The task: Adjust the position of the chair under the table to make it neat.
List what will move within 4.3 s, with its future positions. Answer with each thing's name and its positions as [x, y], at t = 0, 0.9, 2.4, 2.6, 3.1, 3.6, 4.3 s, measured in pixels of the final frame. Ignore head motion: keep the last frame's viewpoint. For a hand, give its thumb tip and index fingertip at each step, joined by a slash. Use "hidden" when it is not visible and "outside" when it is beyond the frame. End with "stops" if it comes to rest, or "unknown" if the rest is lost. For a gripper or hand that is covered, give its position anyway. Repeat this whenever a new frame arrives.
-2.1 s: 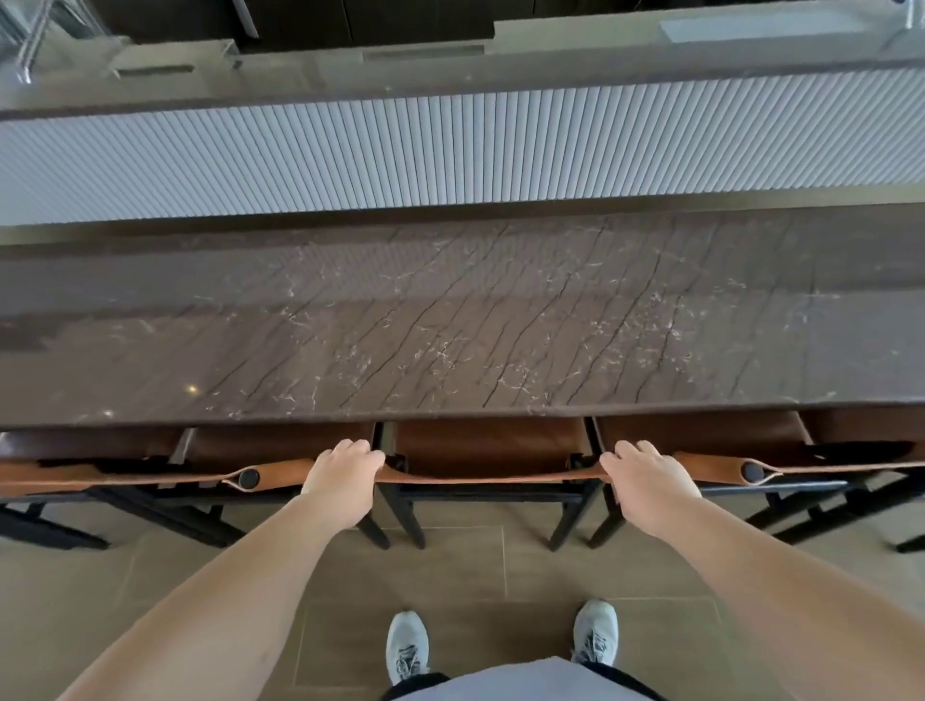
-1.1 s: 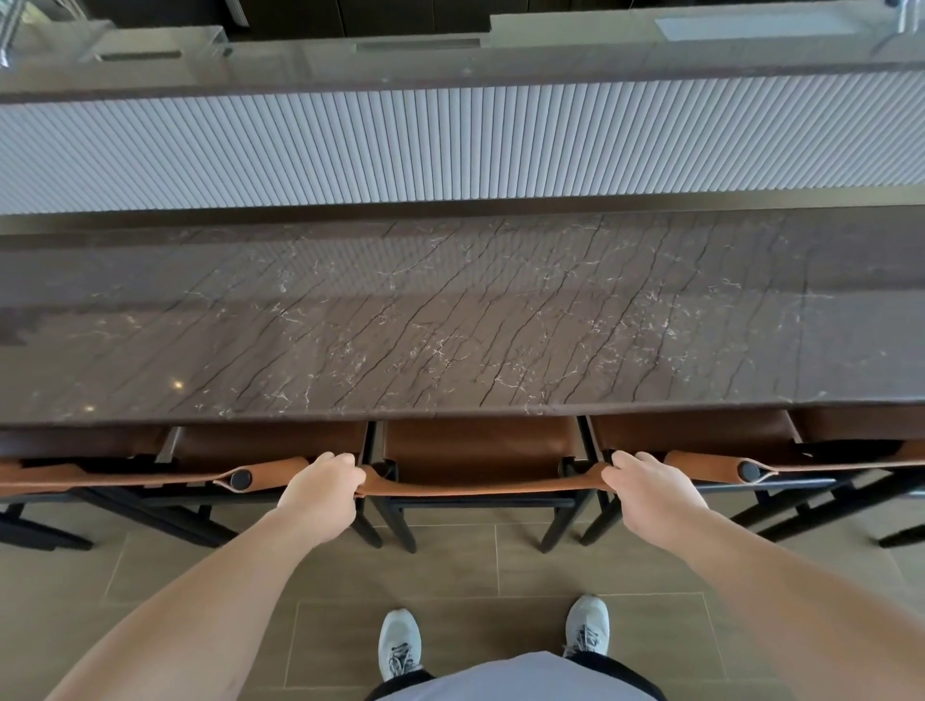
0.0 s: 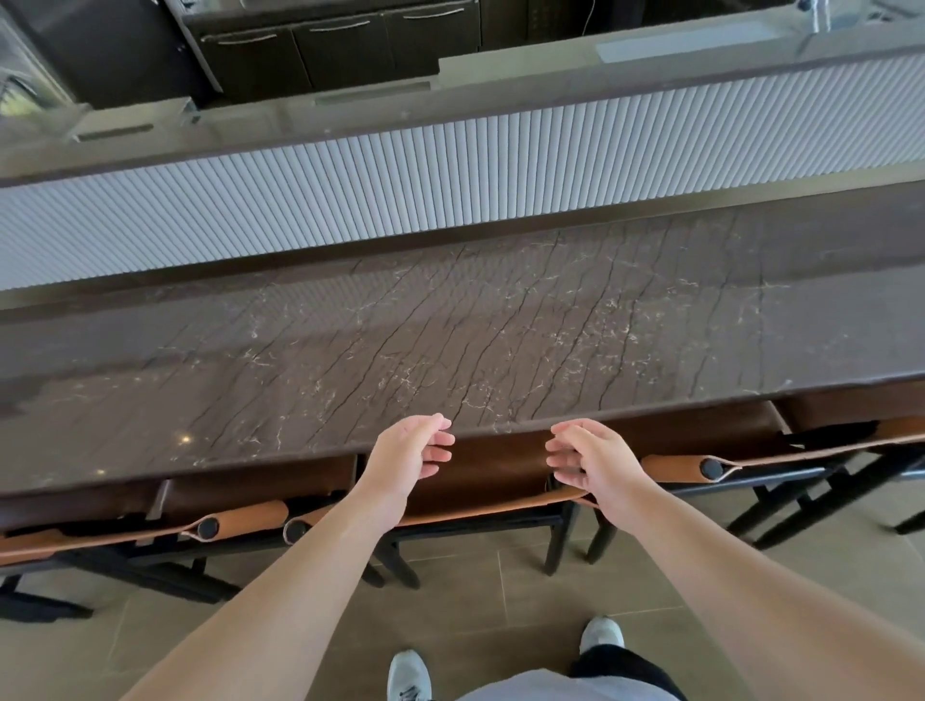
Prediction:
left hand: [436, 419]/[453, 426] [549, 393]/[587, 408] [780, 428]/[793, 430] [821, 415]/[831, 418] [818, 414]/[805, 413] [757, 471]/[739, 453] [702, 468]/[709, 465]
right hand: [562, 434]/[550, 431] [687, 420]/[674, 417] outside outside outside outside outside

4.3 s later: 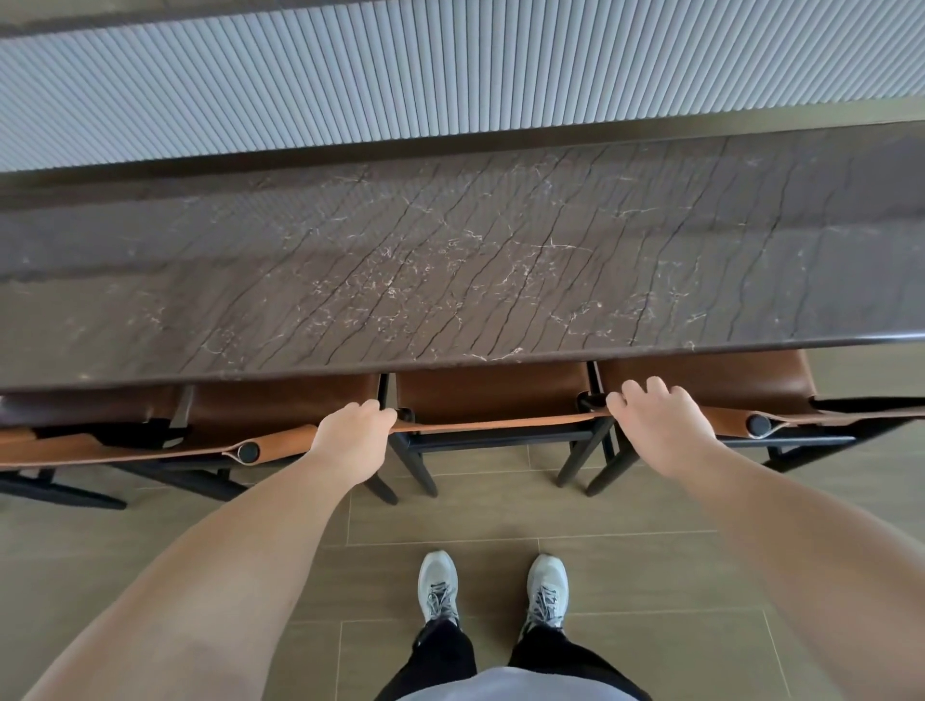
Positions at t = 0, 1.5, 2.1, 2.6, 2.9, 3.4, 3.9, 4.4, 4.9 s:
left hand: [367, 432]/[380, 430] [495, 416]/[468, 385] [528, 406]/[538, 402] [514, 514]/[529, 497] [575, 604]/[590, 576] [813, 565]/[815, 544] outside outside [851, 431]/[827, 404]
right hand: [660, 430]/[631, 405] [565, 426]/[559, 397] [640, 406]/[628, 398] [673, 512]/[650, 491] [742, 601]/[709, 566] outside outside outside outside

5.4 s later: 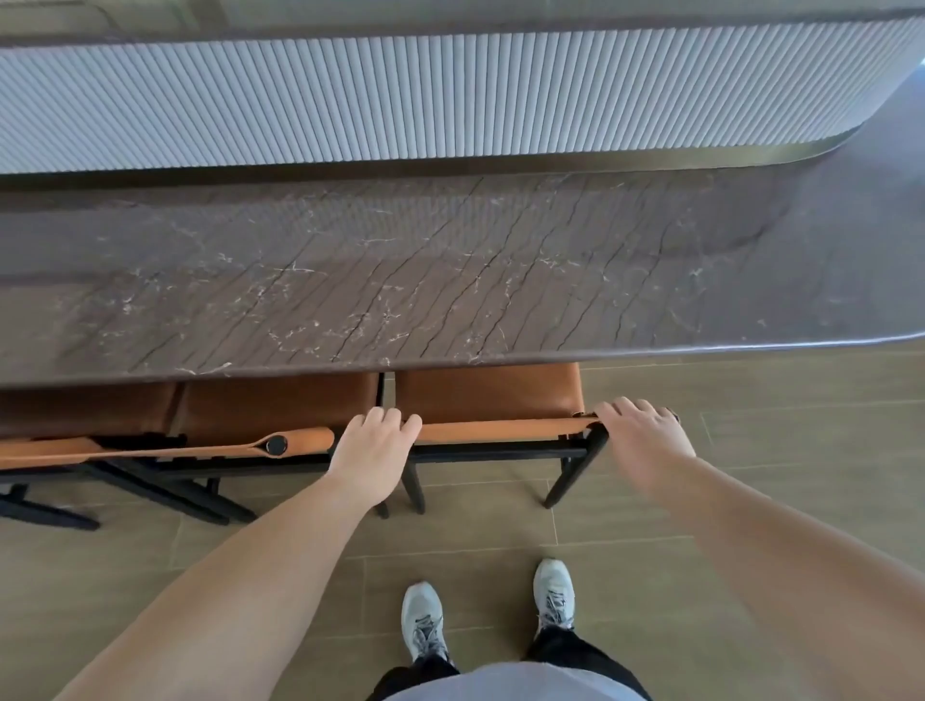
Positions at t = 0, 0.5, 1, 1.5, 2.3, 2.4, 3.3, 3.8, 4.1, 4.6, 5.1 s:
tan leather chair with black frame: [269, 426] [269, 426] [269, 426] [269, 426] [251, 432] [254, 428] [260, 425] [263, 419] [266, 407] stops
tan leather chair with black frame: [494, 416] [499, 416] [496, 418] [491, 422] [497, 421] [491, 419] [473, 417] [473, 416] [503, 414] stops
left hand: [381, 450]/[406, 417] [380, 433]/[397, 422] [377, 438]/[396, 431] [370, 448]/[385, 444] [322, 445]/[323, 431] [298, 454]/[299, 437] [285, 451]/[283, 445] [301, 432]/[307, 412] [335, 355]/[348, 355] [522, 326]/[546, 326] outside
right hand: [632, 440]/[604, 415] [644, 429]/[621, 415] [649, 433]/[622, 426] [642, 441]/[616, 431] [447, 452]/[439, 439] [422, 455]/[415, 438] [350, 447]/[358, 432] [350, 440]/[351, 424] [389, 391]/[387, 383] [644, 377]/[624, 369] outside

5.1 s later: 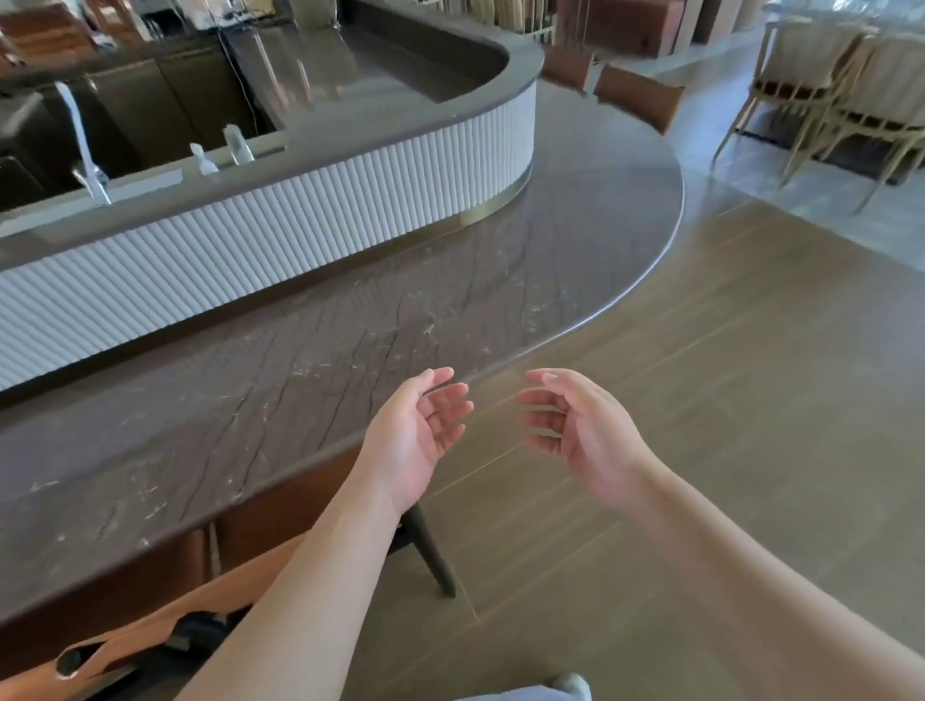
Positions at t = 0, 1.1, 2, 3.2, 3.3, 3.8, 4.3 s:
left hand: [430, 378]/[453, 374] [623, 172]/[640, 172] [819, 117]/[837, 116] [840, 48]/[853, 48] [833, 41]/[845, 41] [801, 46]/[808, 49] [820, 17]/[823, 20]
right hand: [545, 383]/[523, 379] [711, 177]/[698, 178] [905, 117]/[888, 120] [908, 44]/[897, 45] [899, 37]/[889, 39] [860, 35]/[849, 39] [865, 5]/[856, 8]

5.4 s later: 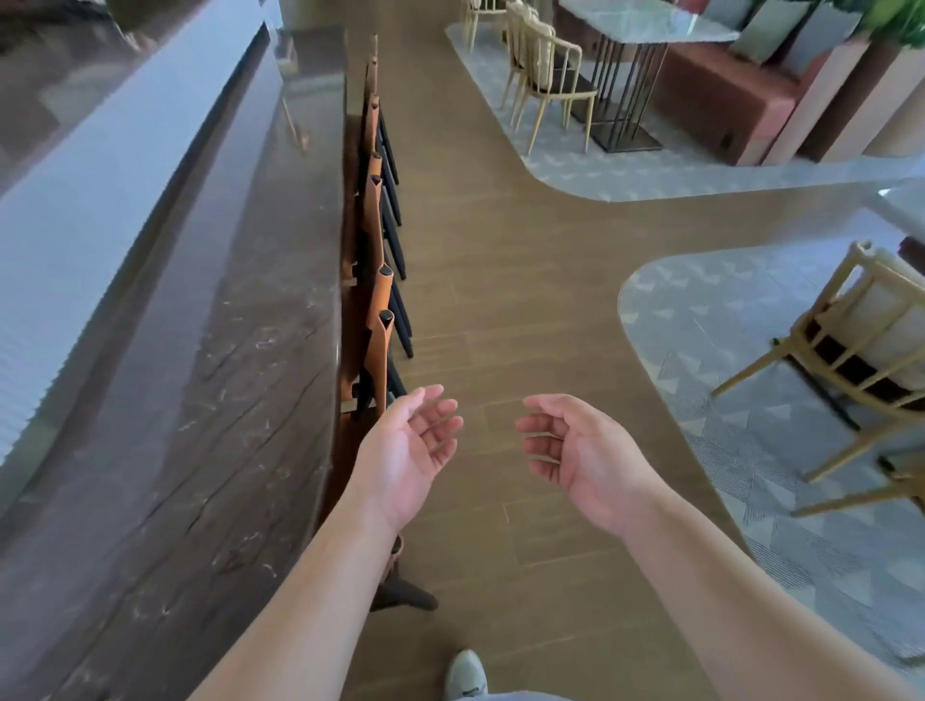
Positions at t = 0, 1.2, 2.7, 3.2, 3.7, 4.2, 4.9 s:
tan leather chair with black frame: [354, 470] [354, 470] [354, 470] [354, 470] [354, 470] [370, 449] [368, 455]
tan leather chair with black frame: [374, 361] [374, 361] [374, 361] [374, 361] [374, 361] [368, 289] [365, 289]
left hand: [421, 395]/[442, 389] [465, 253]/[470, 251] [334, 232]/[335, 226] [350, 246]/[344, 244] [373, 295]/[369, 299] [391, 322]/[375, 323] [390, 320]/[376, 322]
right hand: [539, 406]/[520, 404] [534, 208]/[519, 220] [362, 198]/[358, 205] [353, 218]/[353, 228] [383, 271]/[372, 275] [395, 275]/[381, 285] [388, 276]/[383, 285]

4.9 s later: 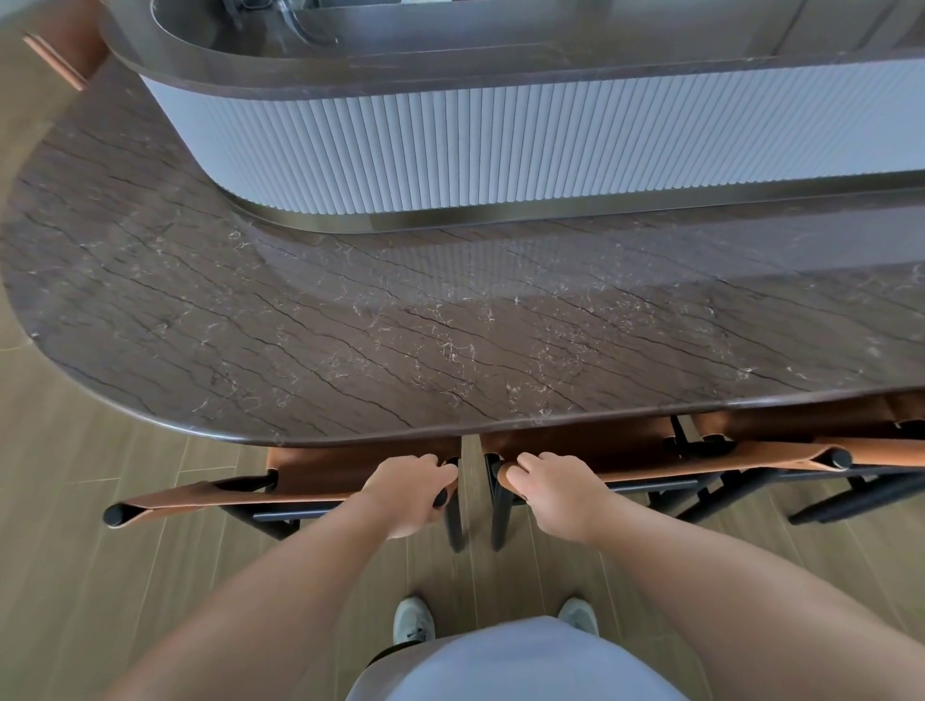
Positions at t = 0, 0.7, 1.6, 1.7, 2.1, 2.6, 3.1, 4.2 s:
tan leather chair with black frame: [332, 481] [337, 486] [348, 488] [356, 491] stops
left hand: [442, 498]/[445, 477] [452, 494]/[453, 479] [496, 469]/[482, 452] [494, 435]/[489, 435] [551, 420]/[562, 420] [604, 464]/[616, 455] [686, 587]/[689, 566] outside
right hand: [543, 492]/[522, 484] [532, 493]/[512, 475] [519, 476]/[517, 458] [535, 461]/[531, 449] [649, 446]/[638, 437] [751, 479]/[725, 470] [879, 597]/[837, 570] outside

